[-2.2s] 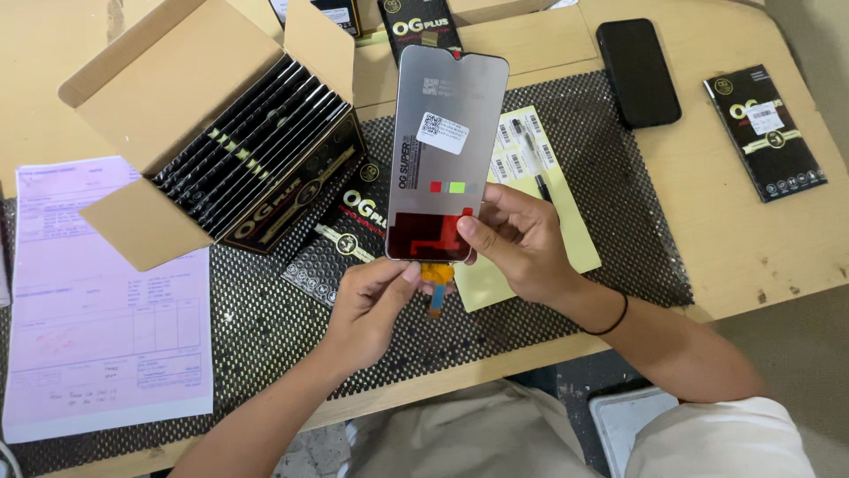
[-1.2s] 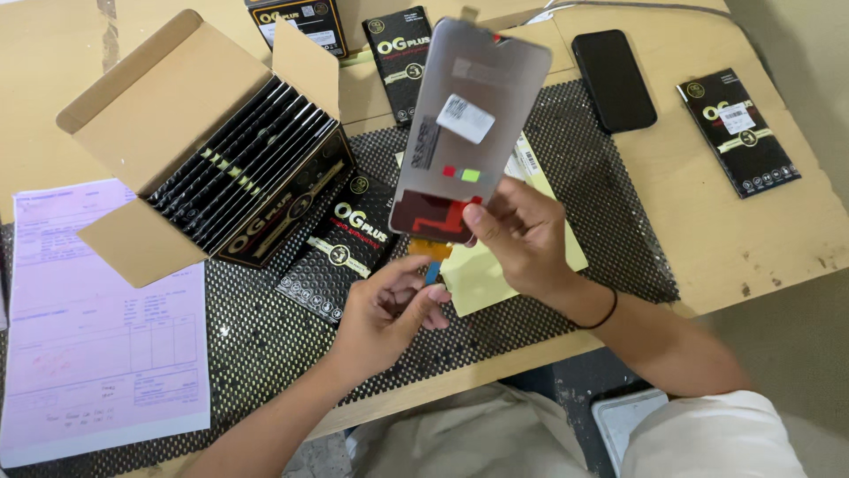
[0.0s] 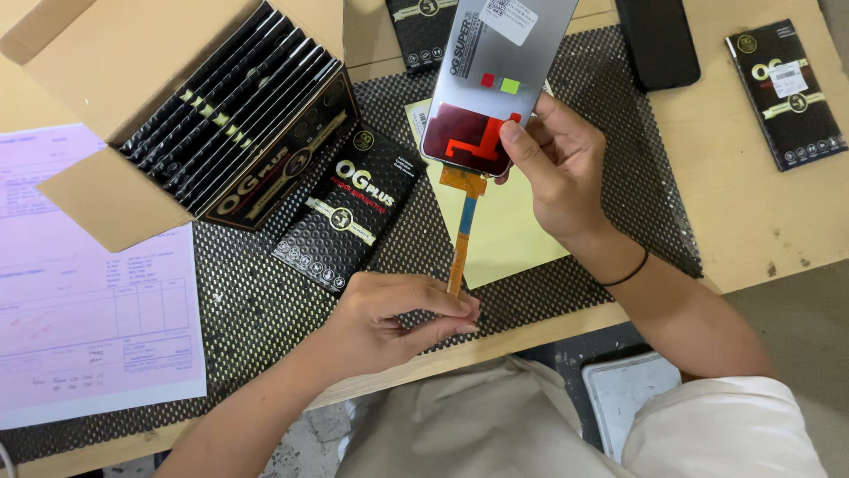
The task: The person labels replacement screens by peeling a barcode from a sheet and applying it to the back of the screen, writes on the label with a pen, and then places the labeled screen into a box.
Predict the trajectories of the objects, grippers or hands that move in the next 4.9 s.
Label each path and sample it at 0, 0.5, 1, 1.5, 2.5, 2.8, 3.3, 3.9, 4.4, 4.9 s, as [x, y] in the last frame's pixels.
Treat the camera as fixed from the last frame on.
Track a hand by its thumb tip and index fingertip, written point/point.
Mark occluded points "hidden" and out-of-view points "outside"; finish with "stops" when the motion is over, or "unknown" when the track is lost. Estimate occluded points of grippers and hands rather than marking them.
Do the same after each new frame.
phone replacement screen with orange flex cable: [497, 66] [410, 166] [402, 200] [393, 183] [373, 203] [375, 201] [379, 204] [390, 202] [426, 207] [420, 206]
small white barcode sticker: hidden hidden hidden hidden hidden hidden hidden [499, 121] [425, 219] [416, 218]
left hand: [468, 333]/[469, 316] [444, 261]/[465, 271] [433, 259]/[448, 260] [355, 225]/[299, 146] [342, 211]/[373, 201] [342, 209]/[374, 204] [348, 211]/[379, 205] [357, 210]/[390, 201] [394, 229]/[426, 210] [386, 236]/[412, 220]
right hand: [508, 127]/[496, 104] [441, 197]/[422, 189] [439, 214]/[413, 223] [440, 218]/[424, 204] [510, 132]/[500, 130] [506, 127]/[499, 125] [508, 139]/[501, 127] [519, 131]/[516, 122] [446, 216]/[448, 209] [434, 209]/[447, 169]

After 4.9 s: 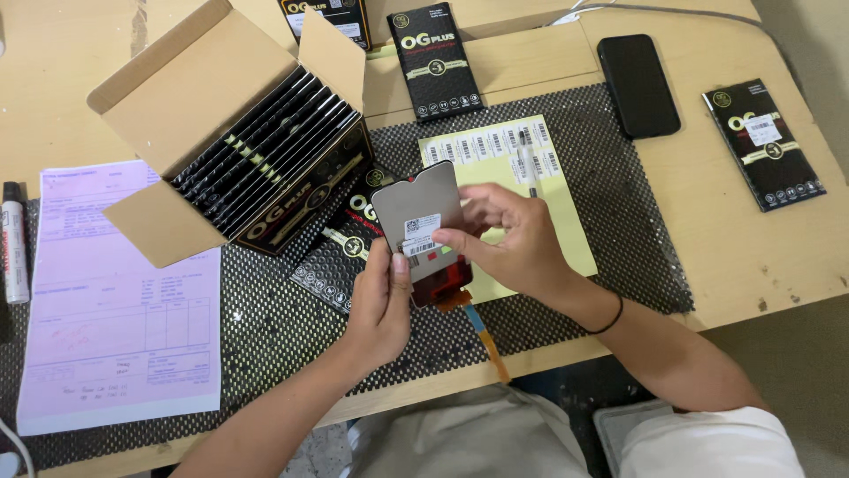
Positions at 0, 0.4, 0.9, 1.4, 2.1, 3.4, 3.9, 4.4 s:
phone replacement screen with orange flex cable: [424, 235] [416, 242] [407, 236] [401, 235] [414, 251] stops
small white barcode sticker: [421, 246] [416, 250] [405, 244] [397, 243] [417, 265] stops
black and clear pen: [528, 166] [528, 166] [528, 166] [520, 166] [514, 270] [509, 274] [509, 274] [514, 279]
left hand: [394, 261]/[418, 248] [393, 243]/[411, 228] [406, 248]/[403, 224] [399, 252]/[378, 205] [427, 274]/[404, 238] stops
right hand: [437, 237]/[449, 204] [438, 247]/[438, 218] [499, 195]/[497, 183] [520, 210]/[521, 206] [440, 245]/[471, 267] stops

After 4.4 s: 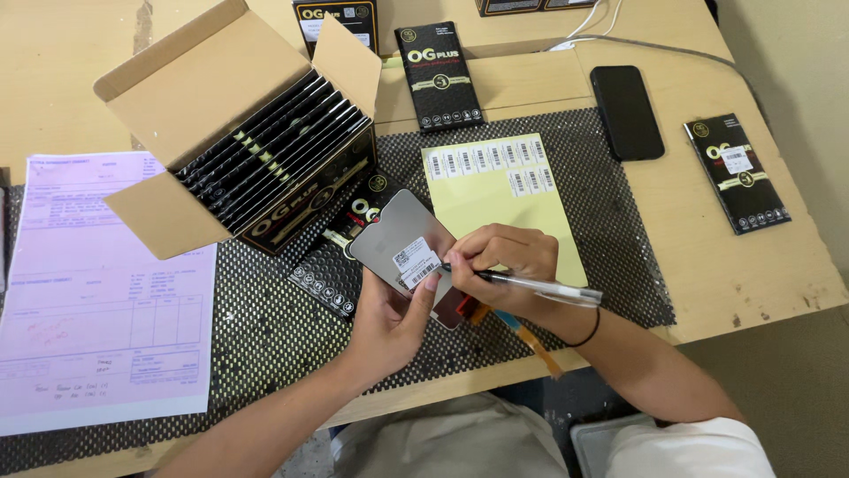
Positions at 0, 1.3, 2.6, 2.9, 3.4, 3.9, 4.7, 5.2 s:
phone replacement screen with orange flex cable: [418, 259] [449, 250] hidden hidden hidden hidden hidden hidden
black OG Plus screen sleeve: [338, 250] [338, 250] [402, 233] [397, 249] [289, 110] [310, 110] [309, 122] hidden
small white barcode sticker: [421, 270] [441, 251] hidden hidden hidden hidden hidden hidden
black and clear pen: [524, 283] hidden [535, 216] stops
left hand: [431, 282]/[414, 246] [431, 267]/[424, 216] [424, 259]/[394, 203] [377, 250]/[375, 217] [263, 133]/[247, 111] [282, 135]/[271, 118] [275, 146]/[295, 141] [306, 178]/[326, 145]
right hand: [448, 250]/[477, 277] [464, 249]/[476, 147] [434, 251]/[425, 205] [455, 240]/[455, 187] [457, 242]/[447, 218] [451, 248]/[441, 234] [447, 250]/[437, 243] [445, 237]/[439, 231]

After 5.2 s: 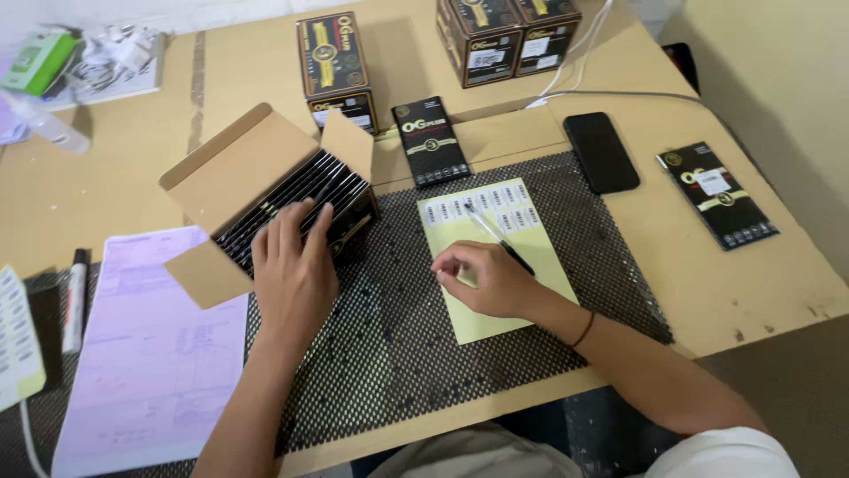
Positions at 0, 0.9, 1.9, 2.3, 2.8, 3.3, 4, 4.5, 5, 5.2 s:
black OG Plus screen sleeve: [430, 141] [435, 124] [384, 304] [370, 298] [316, 323] stops
phone replacement screen with orange flex cable: hidden hidden hidden [485, 203] [447, 238] [452, 266] [352, 215] [374, 228] [384, 235] [382, 234]
clear OG Plus protective film: hidden hidden hidden [485, 203] [447, 238] [452, 266] [457, 287] [475, 293] stops
left hand: [315, 237]/[329, 209] [392, 266]/[394, 229] [412, 302]/[431, 261] [438, 316]/[392, 243] [424, 288]/[427, 262] [452, 325]/[436, 295] [391, 299]/[355, 259] [404, 316]/[369, 274] [408, 318]/[377, 280] [406, 316]/[376, 277]
right hand: [439, 277]/[434, 272] [473, 186]/[493, 177] [441, 306]/[437, 309] [536, 174]/[528, 187] [491, 202]/[478, 218] [486, 211]/[484, 206] [532, 263]/[534, 262] [542, 251]/[546, 249] [534, 254]/[536, 251] [532, 250]/[536, 250]

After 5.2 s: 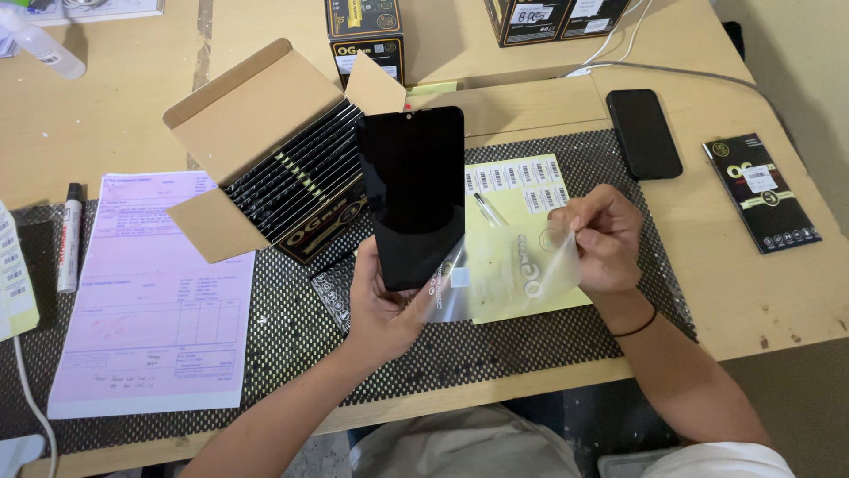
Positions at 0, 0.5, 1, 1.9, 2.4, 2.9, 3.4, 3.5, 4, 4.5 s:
phone replacement screen with orange flex cable: [413, 198] [406, 194] [394, 182] [452, 272] [438, 277] [447, 264] [454, 213] stops
clear OG Plus protective film: [504, 272] [495, 269] [481, 253] [457, 244] [436, 260] [456, 253] [468, 234] [462, 235] [477, 241] [456, 211]
left hand: [430, 288]/[402, 244] [438, 281]/[406, 232] [422, 265]/[390, 219] [395, 251]/[416, 249] [380, 238]/[405, 259] [392, 239]/[424, 262] [426, 272]/[436, 244] [431, 276]/[439, 242] [436, 280]/[441, 235] [438, 268]/[439, 227]
right hand: [577, 232]/[580, 232] [563, 229]/[566, 229] [563, 198]/[562, 198] [543, 208]/[549, 219] [529, 255]/[536, 253] [537, 231]/[542, 235] [556, 216]/[566, 218] [555, 215]/[565, 218] [569, 210]/[575, 213] [569, 166]/[567, 172]

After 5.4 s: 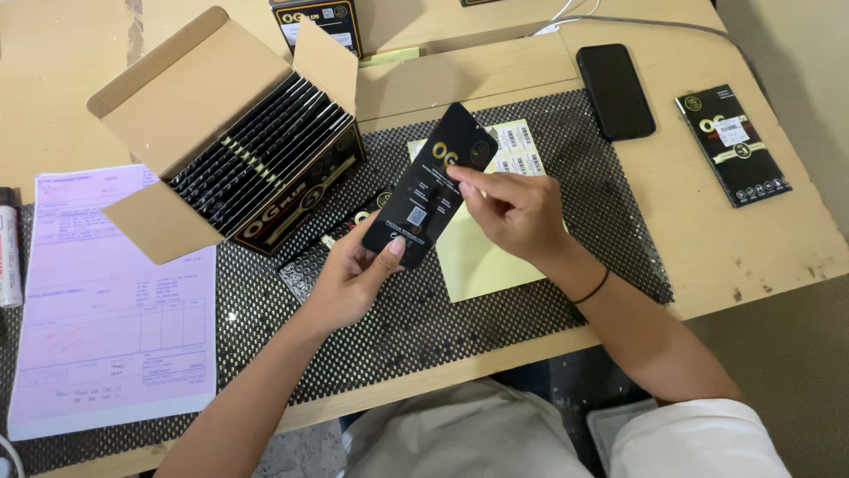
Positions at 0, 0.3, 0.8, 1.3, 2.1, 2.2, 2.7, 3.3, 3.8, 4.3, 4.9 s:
phone replacement screen with orange flex cable: [430, 185] [436, 192] [459, 239] [429, 207] [413, 197] [391, 185] [418, 205] [442, 179] [430, 189] [435, 184] [496, 119]
left hand: [402, 244]/[413, 208] [400, 243]/[413, 210] [391, 252]/[428, 221] [436, 263]/[443, 232] [401, 235]/[418, 209] [389, 227]/[396, 197] [438, 290]/[423, 231] [433, 269]/[475, 284] [454, 285]/[459, 297] [457, 293]/[463, 287] [455, 309]/[456, 255]
right hand: [469, 183]/[449, 169] [518, 146]/[496, 126] [505, 217]/[523, 204] [444, 225]/[445, 170] [438, 252]/[447, 237] [441, 306]/[443, 288] [441, 249]/[437, 225] [464, 226]/[452, 204] [453, 239]/[442, 212] [452, 237]/[444, 206] [504, 153]/[500, 135]

